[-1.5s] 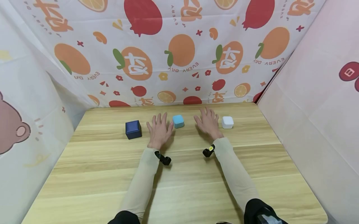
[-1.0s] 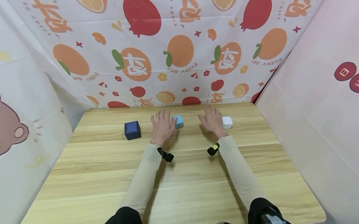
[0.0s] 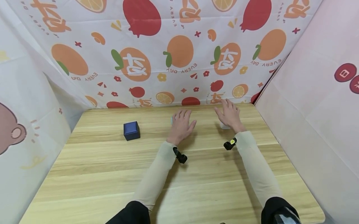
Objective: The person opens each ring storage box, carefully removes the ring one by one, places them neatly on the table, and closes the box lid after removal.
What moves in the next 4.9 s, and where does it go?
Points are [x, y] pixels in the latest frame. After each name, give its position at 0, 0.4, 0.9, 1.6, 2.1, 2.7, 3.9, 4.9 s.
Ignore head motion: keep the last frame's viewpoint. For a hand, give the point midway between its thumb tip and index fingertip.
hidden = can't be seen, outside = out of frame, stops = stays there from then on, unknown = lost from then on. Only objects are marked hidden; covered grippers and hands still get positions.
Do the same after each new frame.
left hand: [185, 116] [195, 118] [200, 118] [203, 117] [208, 120] [212, 120] [215, 122] [216, 123]
right hand: [209, 103] [213, 103] [216, 104] [220, 108] [221, 111] [218, 116] [218, 120] [218, 122]

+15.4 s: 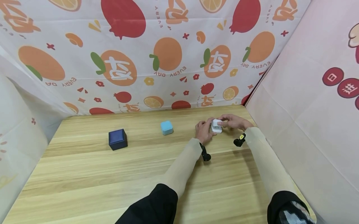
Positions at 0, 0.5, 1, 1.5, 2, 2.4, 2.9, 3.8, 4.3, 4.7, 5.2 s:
right hand: [209, 123] [208, 122] [209, 122] [208, 121] [208, 120] [208, 119] [208, 119] [208, 117] [208, 117] [209, 116] [211, 114]

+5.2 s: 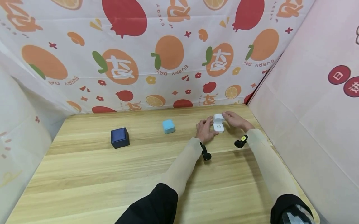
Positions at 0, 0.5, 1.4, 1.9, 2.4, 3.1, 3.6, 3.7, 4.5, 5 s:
right hand: [213, 113] [216, 110] [214, 114] [212, 118] [212, 123] [213, 126] [212, 127] stops

